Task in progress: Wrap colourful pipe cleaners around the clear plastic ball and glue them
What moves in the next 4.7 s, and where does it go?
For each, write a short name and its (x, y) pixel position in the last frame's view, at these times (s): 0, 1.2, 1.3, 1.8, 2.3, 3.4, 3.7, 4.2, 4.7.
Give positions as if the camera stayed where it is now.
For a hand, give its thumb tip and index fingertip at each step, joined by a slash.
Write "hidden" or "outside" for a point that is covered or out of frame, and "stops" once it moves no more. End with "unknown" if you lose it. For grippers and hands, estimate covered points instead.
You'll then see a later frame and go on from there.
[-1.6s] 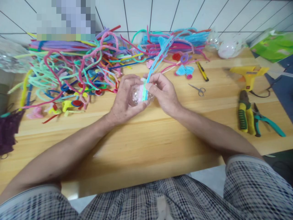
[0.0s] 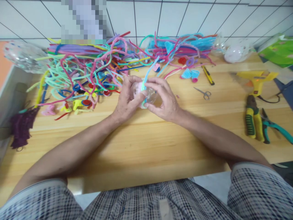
light blue pipe cleaner: (146, 79) (150, 80) (150, 80) (148, 80) (149, 80) (148, 78) (148, 79) (151, 79) (158, 83)
left hand: (145, 96)/(141, 82) (148, 98)/(143, 83) (148, 98)/(142, 83) (146, 96)/(142, 82) (146, 97)/(141, 83) (149, 98)/(143, 84) (148, 94)/(144, 82) (152, 100)/(144, 78) (156, 105)/(153, 83)
right hand: (145, 105)/(143, 86) (165, 78)/(167, 86) (163, 78)/(167, 81) (147, 101)/(146, 93) (147, 102)/(148, 94) (147, 106)/(143, 84) (146, 107)/(142, 83) (152, 99)/(151, 78) (152, 93)/(153, 90)

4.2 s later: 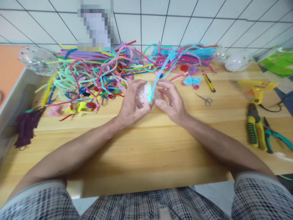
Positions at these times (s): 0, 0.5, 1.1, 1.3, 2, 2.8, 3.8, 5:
clear plastic ball with pastel bands: (148, 96) (151, 99) (152, 98) (151, 98) (146, 94) (146, 95) (152, 99) (153, 100)
light blue pipe cleaner: (155, 85) (161, 89) (160, 87) (158, 88) (145, 81) (147, 82) (160, 89) (162, 92)
left hand: (154, 105)/(148, 83) (159, 109)/(156, 89) (159, 109)/(155, 87) (156, 105)/(151, 86) (145, 94)/(142, 81) (147, 97)/(142, 82) (159, 112)/(153, 88) (160, 112)/(156, 92)
right hand: (155, 104)/(155, 84) (155, 98)/(155, 95) (153, 95)/(157, 95) (156, 93)/(156, 90) (149, 107)/(152, 87) (149, 107)/(152, 89) (155, 96)/(156, 96) (154, 99)/(156, 92)

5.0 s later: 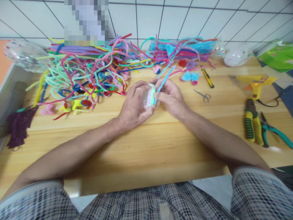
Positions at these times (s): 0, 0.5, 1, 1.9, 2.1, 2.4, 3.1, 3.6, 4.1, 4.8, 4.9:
light blue pipe cleaner: (159, 89) (158, 87) (159, 87) (159, 86) (158, 85) (158, 86) (157, 86) (157, 87) (157, 87) (154, 94) (154, 94)
left hand: (157, 109)/(153, 88) (154, 106)/(150, 86) (153, 106)/(150, 86) (156, 105)/(150, 85) stops
right hand: (152, 96)/(153, 88) (152, 91)/(154, 88) (151, 90)/(154, 90) (149, 93)/(152, 91) (149, 92)/(153, 89) (151, 89)/(154, 87) (149, 91)/(152, 85) (150, 91)/(154, 88) (151, 90)/(155, 90) (153, 87)/(156, 86) (153, 88)/(156, 87)

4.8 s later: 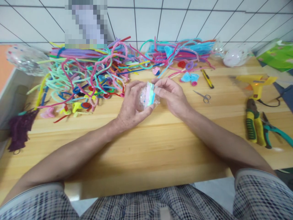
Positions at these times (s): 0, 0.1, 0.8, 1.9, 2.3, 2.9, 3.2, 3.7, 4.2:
clear plastic ball with pastel bands: (148, 97) (148, 97) (148, 98) (148, 100) (146, 96) (142, 91) (140, 91) (143, 91) (146, 95)
light blue pipe cleaner: (153, 95) (153, 96) (154, 98) (151, 97) (147, 95) (141, 94) (140, 95) (139, 87) (148, 92)
left hand: (155, 109)/(148, 85) (156, 110)/(148, 86) (155, 109)/(149, 87) (152, 102)/(147, 88) unknown
right hand: (152, 89)/(155, 87) (152, 90)/(155, 88) (151, 91)/(152, 84) (152, 90)/(150, 85) (153, 93)/(152, 78) (153, 93)/(152, 78) (158, 85)/(158, 79) (148, 106)/(151, 80) (148, 106)/(148, 86)

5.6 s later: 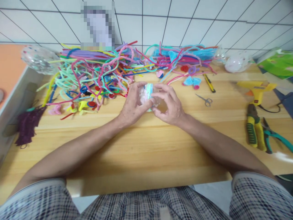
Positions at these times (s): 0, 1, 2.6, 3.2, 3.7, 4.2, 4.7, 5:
clear plastic ball with pastel bands: (148, 97) (149, 97) (153, 99) (154, 98) (155, 100) stops
light blue pipe cleaner: (151, 92) (153, 92) (157, 96) (157, 95) (159, 97) stops
yellow hot glue gun: (257, 87) (257, 87) hidden (194, 101) (190, 105) stops
left hand: (153, 101)/(146, 85) (155, 104)/(149, 85) (157, 106)/(152, 87) (158, 107)/(153, 86) (160, 109)/(156, 89) stops

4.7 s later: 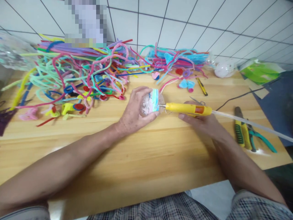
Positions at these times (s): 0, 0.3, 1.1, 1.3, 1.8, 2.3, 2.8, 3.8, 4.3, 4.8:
yellow hot glue gun: (190, 110) (188, 110) (189, 109) (188, 108) (190, 104) (219, 96) (196, 99) (193, 101) stops
left hand: (157, 113)/(154, 91) (157, 113)/(155, 91) (156, 113)/(154, 91) (156, 113)/(155, 92) (155, 109)/(149, 89) (157, 106)/(151, 87) (159, 108)/(151, 87) (162, 111)/(154, 89) stops
right hand: (176, 114)/(181, 116) (175, 116)/(178, 113) (177, 115)/(179, 114) (175, 114)/(178, 114) (175, 113)/(177, 114) (189, 102)/(181, 106) (181, 109)/(175, 112) (179, 111)/(174, 114) stops

